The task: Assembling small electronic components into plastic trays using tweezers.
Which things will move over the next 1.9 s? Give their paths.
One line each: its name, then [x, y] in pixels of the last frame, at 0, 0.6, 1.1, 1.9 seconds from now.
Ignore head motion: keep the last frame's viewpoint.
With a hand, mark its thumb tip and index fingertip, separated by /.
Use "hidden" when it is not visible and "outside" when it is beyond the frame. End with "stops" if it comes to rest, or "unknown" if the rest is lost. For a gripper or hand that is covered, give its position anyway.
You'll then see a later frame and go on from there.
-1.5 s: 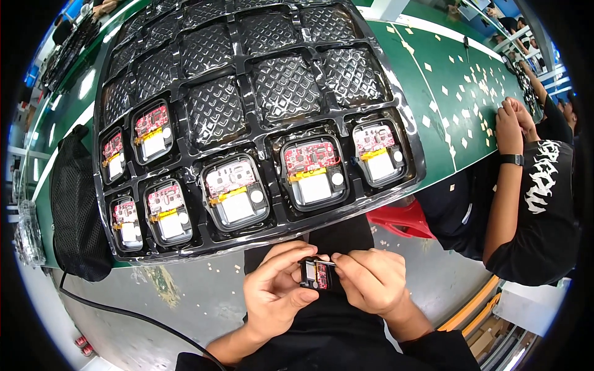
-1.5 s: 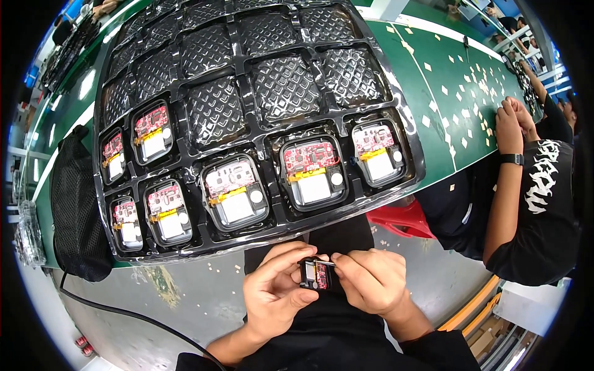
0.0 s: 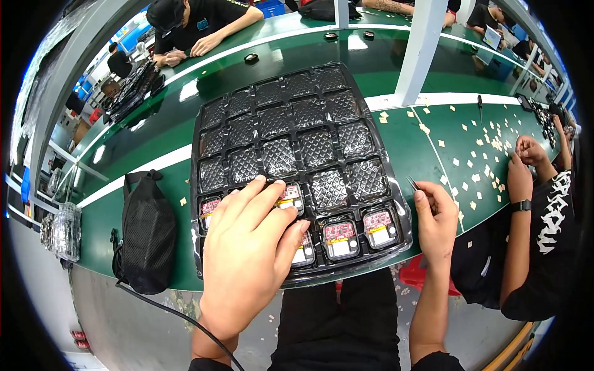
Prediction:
left hand: [296, 228]/[288, 211] [376, 321]/[392, 316] [352, 278]/[353, 274] [350, 276]/[351, 262]
right hand: [419, 193]/[418, 187] [417, 194]/[418, 188] [410, 198]/[412, 189] [408, 200]/[410, 190]

